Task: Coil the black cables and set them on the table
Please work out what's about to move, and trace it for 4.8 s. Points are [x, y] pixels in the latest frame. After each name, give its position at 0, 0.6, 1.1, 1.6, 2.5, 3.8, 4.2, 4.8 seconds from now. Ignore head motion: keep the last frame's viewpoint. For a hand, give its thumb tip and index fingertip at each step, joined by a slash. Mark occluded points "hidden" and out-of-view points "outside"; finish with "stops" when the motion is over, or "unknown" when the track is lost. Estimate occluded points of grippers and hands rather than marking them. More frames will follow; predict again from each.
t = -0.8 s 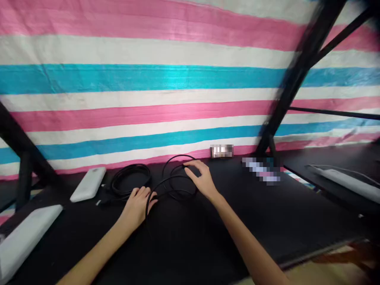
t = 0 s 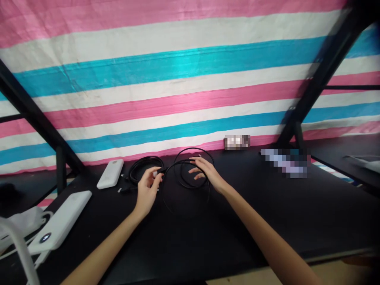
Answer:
black cable: [187, 174] [187, 177] [190, 165] [185, 167] [174, 181] [272, 256] [230, 184] [207, 210]
left hand: [160, 174]/[159, 168] [164, 176]/[160, 167] [164, 178]/[156, 163] [168, 186]/[180, 189] [47, 227]/[69, 228] [129, 203]/[133, 209] [162, 189]/[158, 189] [163, 213]/[172, 209]
right hand: [195, 161]/[189, 159] [193, 162]/[189, 170] [225, 144]/[217, 145] [178, 187]/[168, 188] [204, 155]/[200, 150] unknown

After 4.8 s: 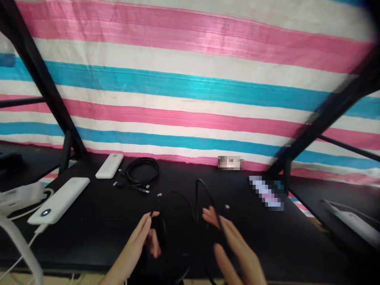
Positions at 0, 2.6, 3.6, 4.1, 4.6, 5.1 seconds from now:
black cable: [187, 222] [172, 214] [164, 238] [167, 219] [134, 218] [153, 236]
left hand: [151, 216]/[159, 212] [169, 215]/[166, 231] [156, 232]/[152, 242] [128, 204]/[132, 216] [114, 223]/[111, 233] [154, 238]/[152, 239]

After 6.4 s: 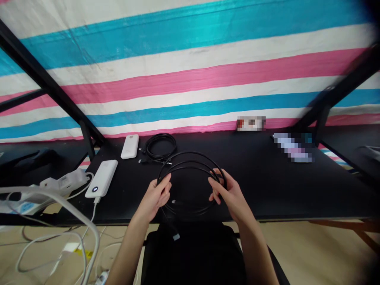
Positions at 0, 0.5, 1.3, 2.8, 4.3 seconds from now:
black cable: [191, 182] [194, 196] [204, 190] [194, 182] [188, 205]
left hand: [171, 174]/[163, 195] [182, 184]/[177, 192] [184, 180]/[189, 188] [173, 173]/[180, 177] [177, 186]/[175, 202]
right hand: [208, 179]/[210, 174] [202, 191]/[213, 203] [224, 197]/[222, 197] [209, 170]/[207, 178] [193, 185]/[193, 187]

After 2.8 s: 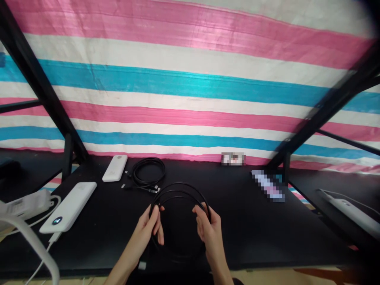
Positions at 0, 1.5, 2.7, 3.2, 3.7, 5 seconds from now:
black cable: [180, 218] [170, 248] [163, 254] [193, 196] [194, 171] [192, 173]
left hand: [160, 206]/[165, 211] [162, 221]/[156, 243] unknown
right hand: [196, 205]/[193, 214] [179, 222]/[178, 224] [185, 274]/[171, 279] [203, 195]/[204, 190] [203, 175]/[205, 172] [208, 179]/[206, 177]

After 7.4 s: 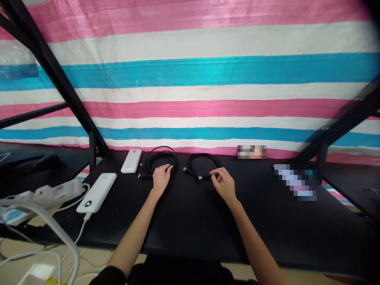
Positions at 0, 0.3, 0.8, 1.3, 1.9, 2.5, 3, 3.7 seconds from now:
black cable: [160, 161] [159, 157] [160, 156] [161, 163] [154, 152] [160, 160] [166, 181] [176, 220]
left hand: [172, 166]/[172, 165] [164, 161]/[165, 160] [165, 161]/[166, 160] [174, 170]/[173, 170] [144, 142]/[150, 145] [164, 161]/[165, 157] unknown
right hand: [214, 174]/[211, 174] [213, 174]/[210, 175] [213, 175]/[209, 175] [212, 176]/[209, 176] [213, 176]/[210, 175] [209, 178]/[206, 179] [207, 179]/[205, 179] [210, 173]/[206, 173]

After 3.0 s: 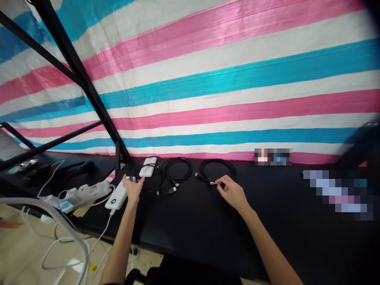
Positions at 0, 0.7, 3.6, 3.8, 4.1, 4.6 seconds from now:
black cable: [176, 184] [186, 221] [193, 279] [185, 258] [175, 246] outside

